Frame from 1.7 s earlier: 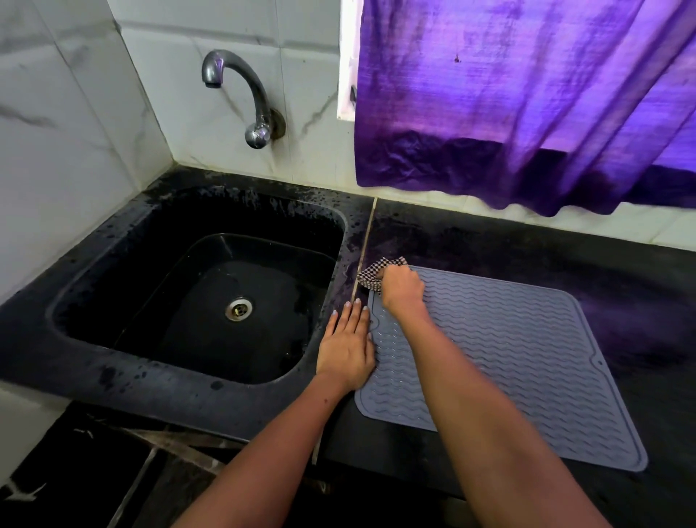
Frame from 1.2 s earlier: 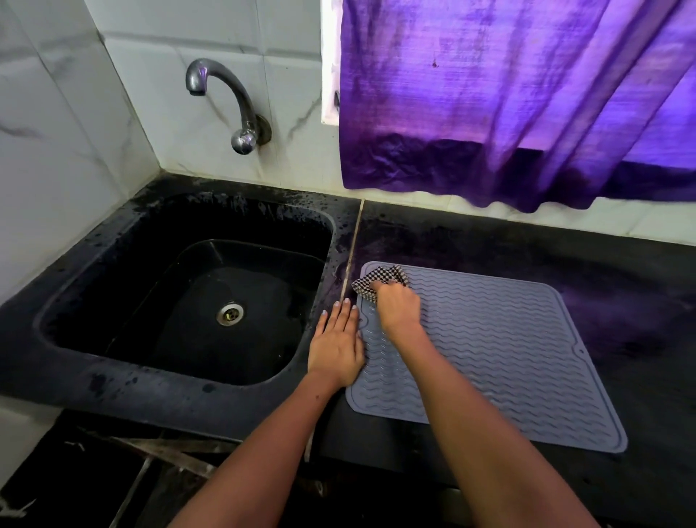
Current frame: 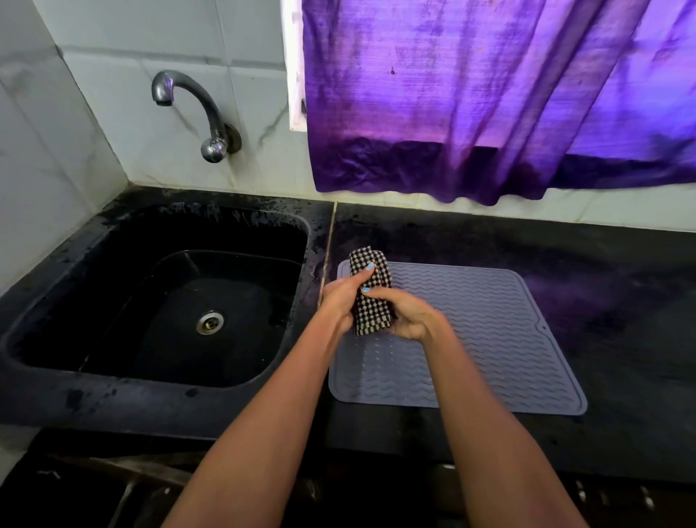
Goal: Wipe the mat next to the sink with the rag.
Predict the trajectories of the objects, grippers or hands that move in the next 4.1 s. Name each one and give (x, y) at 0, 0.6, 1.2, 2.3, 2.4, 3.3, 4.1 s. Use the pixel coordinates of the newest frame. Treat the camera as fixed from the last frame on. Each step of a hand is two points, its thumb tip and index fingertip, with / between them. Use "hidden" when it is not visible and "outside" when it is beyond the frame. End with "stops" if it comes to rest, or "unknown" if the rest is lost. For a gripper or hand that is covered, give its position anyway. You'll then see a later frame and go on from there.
black-and-white checkered rag: (371, 291) (364, 300) (363, 317) (365, 310) (351, 324) (352, 347) (373, 369)
left hand: (375, 270)/(375, 280) (339, 319)/(331, 292) (337, 322)/(331, 295) (331, 339)/(329, 311) (331, 340)/(328, 314) (334, 356)/(325, 322) (335, 353)/(326, 326)
right hand: (361, 295)/(356, 297) (385, 303)/(369, 286) (385, 321)/(371, 301) (366, 330)/(365, 312) (355, 344)/(356, 324) (350, 368)/(353, 346) (396, 383)/(377, 369)

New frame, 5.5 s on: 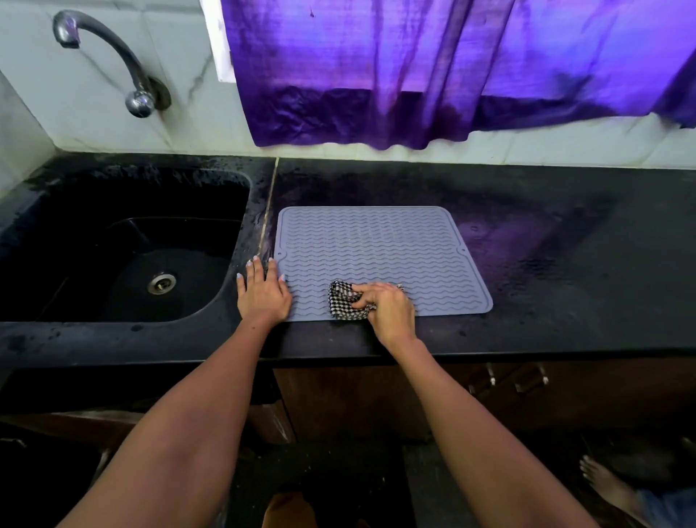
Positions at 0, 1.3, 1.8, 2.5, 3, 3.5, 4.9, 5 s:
black-and-white checkered rag: (348, 300) (406, 278) (452, 269) (459, 258) (455, 260) (443, 242) (430, 204) (430, 205)
right hand: (372, 313)/(354, 305) (420, 297)/(410, 273) (472, 280)/(465, 270) (472, 267)/(470, 259) (468, 271)/(467, 265) (447, 258)/(443, 252) (434, 217)/(432, 217) (429, 220)/(427, 221)

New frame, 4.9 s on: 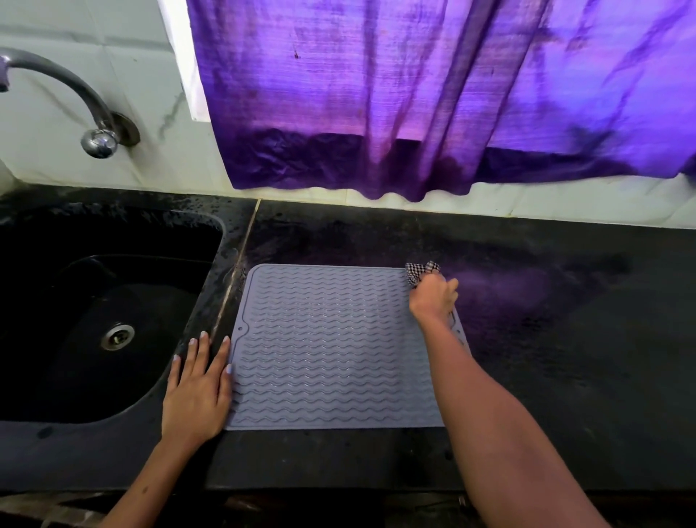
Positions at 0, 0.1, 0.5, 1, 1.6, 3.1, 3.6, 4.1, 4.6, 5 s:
black-and-white checkered rag: (422, 272) (422, 273) (418, 266) (383, 269) (346, 269) (302, 268) (269, 266) (265, 269) (254, 285) (243, 307)
right hand: (426, 288)/(424, 286) (420, 291)/(418, 289) (424, 270)/(428, 271) (382, 288)/(378, 282) (345, 290)/(341, 281) (306, 289)/(302, 284) (276, 284)/(273, 276) (273, 288)/(270, 281) (258, 312)/(251, 299) (254, 322)/(249, 307)

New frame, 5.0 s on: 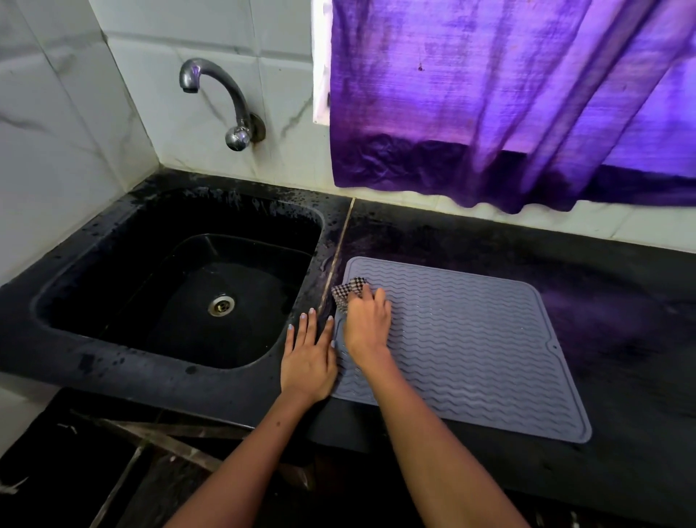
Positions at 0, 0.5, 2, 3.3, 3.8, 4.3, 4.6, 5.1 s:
black-and-white checkered rag: (349, 292) (350, 299) (352, 352) (372, 360) (387, 371) (410, 368) (409, 370) (437, 378)
left hand: (331, 339)/(328, 311) (332, 345)/(320, 315) (326, 362)/(326, 324) (328, 362)/(324, 331) stops
right hand: (359, 307)/(354, 293) (363, 330)/(357, 291) (358, 376)/(352, 357) (399, 385)/(381, 355) (412, 399)/(389, 369) (440, 399)/(417, 361) (434, 397)/(414, 370) (464, 404)/(445, 376)

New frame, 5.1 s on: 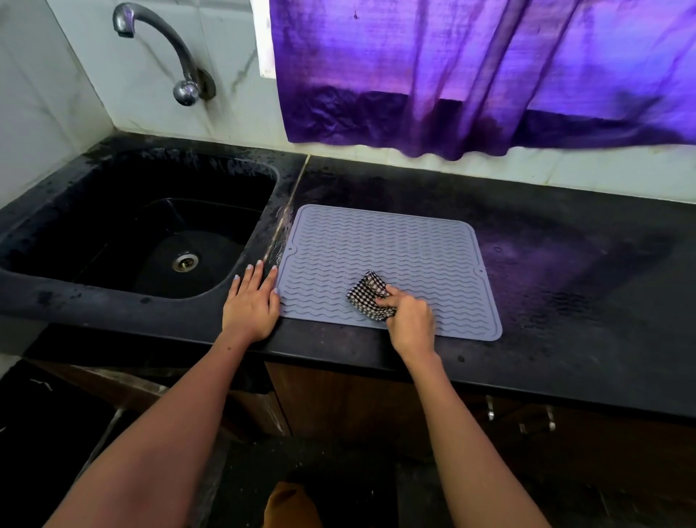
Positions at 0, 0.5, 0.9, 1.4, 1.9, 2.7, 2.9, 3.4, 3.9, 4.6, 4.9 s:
black-and-white checkered rag: (371, 296) (393, 288) (393, 295) (418, 290) (446, 289) (470, 292) (470, 292) (473, 277) (476, 266) (464, 253) (458, 248)
left hand: (274, 288)/(271, 264) (272, 288)/(269, 264) (273, 288)/(271, 266) (273, 289)/(270, 266) (273, 288)/(270, 266) (273, 290)/(269, 267) (273, 290)/(269, 268) (273, 290)/(270, 267) (273, 288)/(271, 266) (277, 274)/(274, 257) (278, 275)/(275, 257)
right hand: (393, 315)/(378, 294) (414, 305)/(401, 286) (411, 315)/(400, 296) (431, 310)/(428, 293) (459, 308)/(455, 288) (479, 312)/(478, 298) (476, 314)/(477, 295) (487, 293)/(483, 288) (491, 277)/(493, 274) (482, 261)/(484, 257) (463, 265)/(458, 257)

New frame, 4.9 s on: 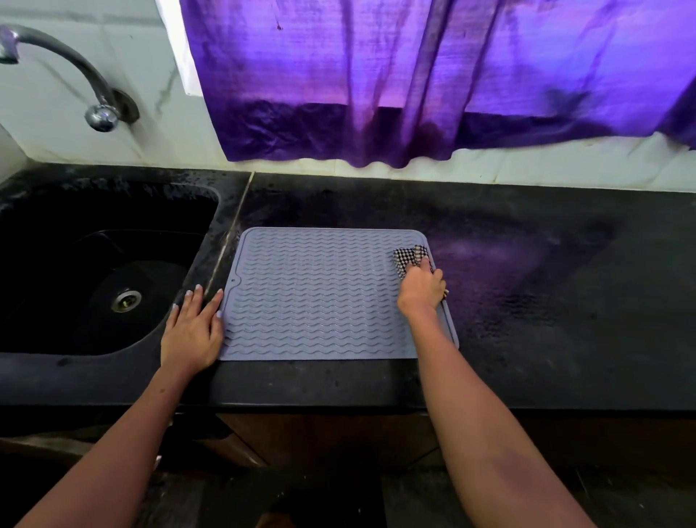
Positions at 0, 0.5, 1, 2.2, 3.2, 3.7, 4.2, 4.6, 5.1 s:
black-and-white checkered rag: (410, 260) (408, 245) (401, 249) (350, 245) (312, 243) (295, 253) (270, 258) (249, 256) (240, 271)
right hand: (417, 279)/(411, 270) (420, 259)/(419, 257) (408, 265)/(409, 261) (350, 265)/(350, 251) (320, 261)/(317, 252) (300, 270)/(299, 263) (270, 283)/(269, 260) (256, 280)/(253, 268) (240, 299)/(245, 279)

